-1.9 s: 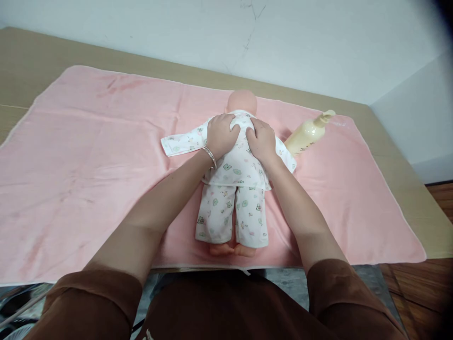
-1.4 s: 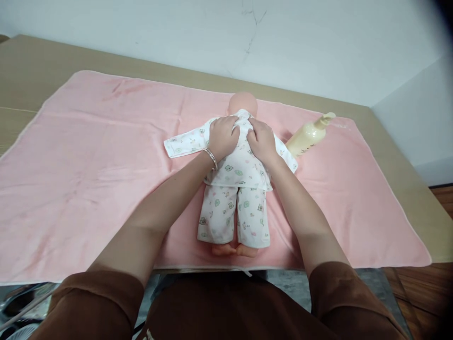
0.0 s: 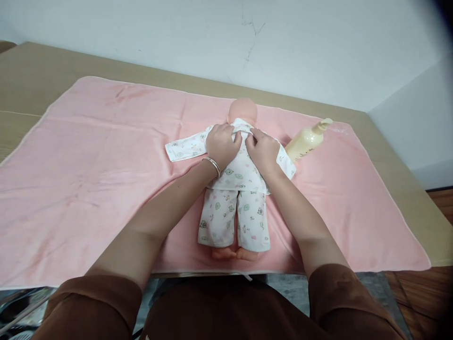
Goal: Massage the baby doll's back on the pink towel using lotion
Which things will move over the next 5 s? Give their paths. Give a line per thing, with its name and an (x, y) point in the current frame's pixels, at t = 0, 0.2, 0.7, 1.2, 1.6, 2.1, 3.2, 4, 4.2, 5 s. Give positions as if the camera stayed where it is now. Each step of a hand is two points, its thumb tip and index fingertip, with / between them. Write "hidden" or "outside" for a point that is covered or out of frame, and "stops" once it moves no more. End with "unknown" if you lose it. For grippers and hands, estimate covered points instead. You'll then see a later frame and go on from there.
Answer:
left hand: (238, 132)/(238, 131) (239, 133)/(238, 125) (237, 133)/(236, 131) (239, 131)/(237, 125) (239, 131)/(236, 126) (236, 132)/(240, 124) (238, 133)/(240, 127) (237, 134)/(237, 130) (238, 134)/(237, 129) (235, 126)/(236, 118)

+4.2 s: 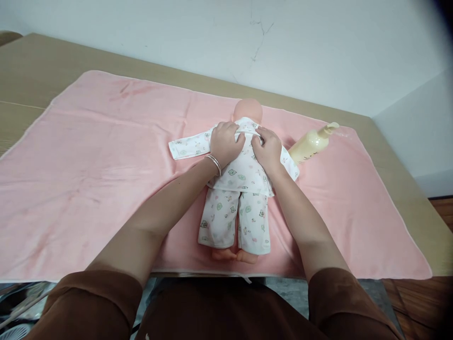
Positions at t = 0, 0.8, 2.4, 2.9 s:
left hand: (242, 134)/(242, 130) (240, 126)/(241, 119) (308, 113)/(320, 124) (295, 123)/(315, 139)
right hand: (255, 136)/(252, 130) (242, 138)/(241, 125) (333, 132)/(323, 120) (317, 133)/(317, 127)

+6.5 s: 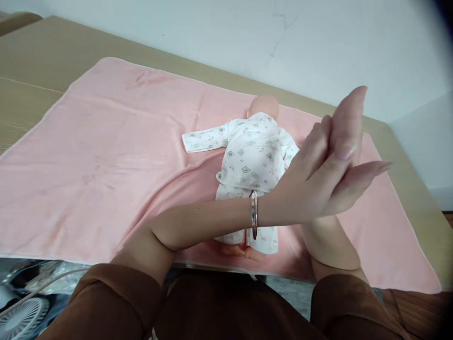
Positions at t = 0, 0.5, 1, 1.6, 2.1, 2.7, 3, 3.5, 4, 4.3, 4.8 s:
left hand: (313, 132)/(357, 124) (326, 133)/(378, 154) (240, 31)/(269, 32) (257, 116)/(256, 130) (256, 114)/(259, 127) (258, 115)/(258, 129) (255, 122)/(256, 125) (257, 125)/(254, 126) (258, 126)/(257, 124) (258, 127)/(258, 122) (256, 127)/(253, 122)

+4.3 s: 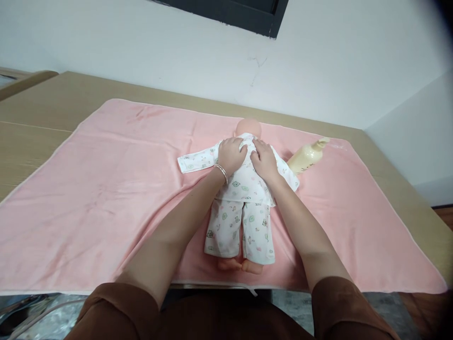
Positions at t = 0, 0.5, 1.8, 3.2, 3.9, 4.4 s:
left hand: (244, 145)/(244, 141) (243, 145)/(240, 141) (244, 146)/(243, 143) (242, 145)/(241, 143) (244, 146)/(241, 140) (236, 131)/(242, 135)
right hand: (254, 152)/(250, 140) (252, 151)/(252, 140) (254, 153)/(250, 141) (254, 153)/(251, 141) (251, 150)/(252, 140) (244, 155)/(246, 141)

